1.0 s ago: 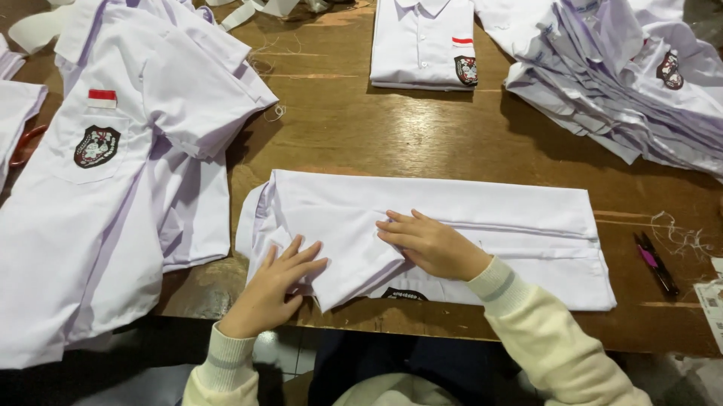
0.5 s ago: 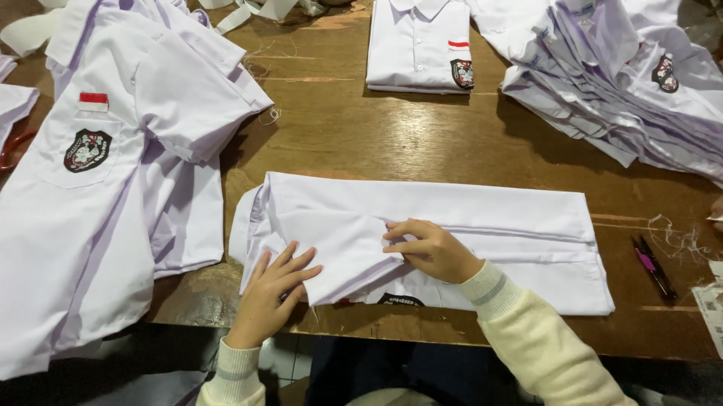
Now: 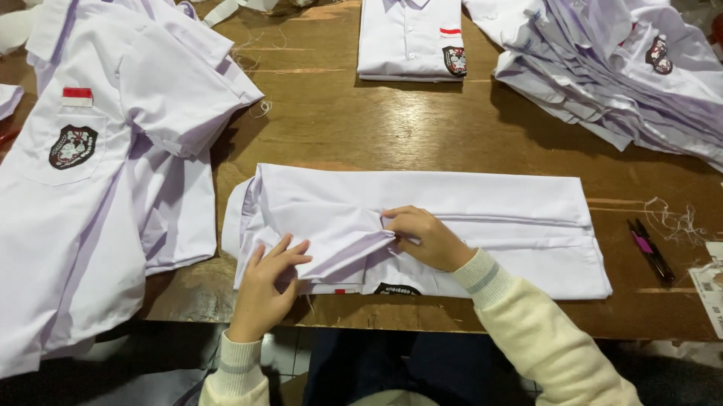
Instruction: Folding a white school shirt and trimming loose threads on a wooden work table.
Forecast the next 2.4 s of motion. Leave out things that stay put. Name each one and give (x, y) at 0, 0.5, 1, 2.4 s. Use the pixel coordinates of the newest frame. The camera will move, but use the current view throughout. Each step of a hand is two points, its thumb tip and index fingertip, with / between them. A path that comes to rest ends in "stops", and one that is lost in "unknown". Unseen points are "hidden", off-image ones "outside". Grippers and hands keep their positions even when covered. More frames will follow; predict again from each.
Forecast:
left hand: (303, 275)/(309, 263) (291, 277)/(311, 261) (291, 259)/(304, 253) (294, 196)/(288, 210)
right hand: (395, 239)/(385, 236) (390, 248)/(381, 240) (394, 237)/(383, 235) (368, 189)/(380, 188)

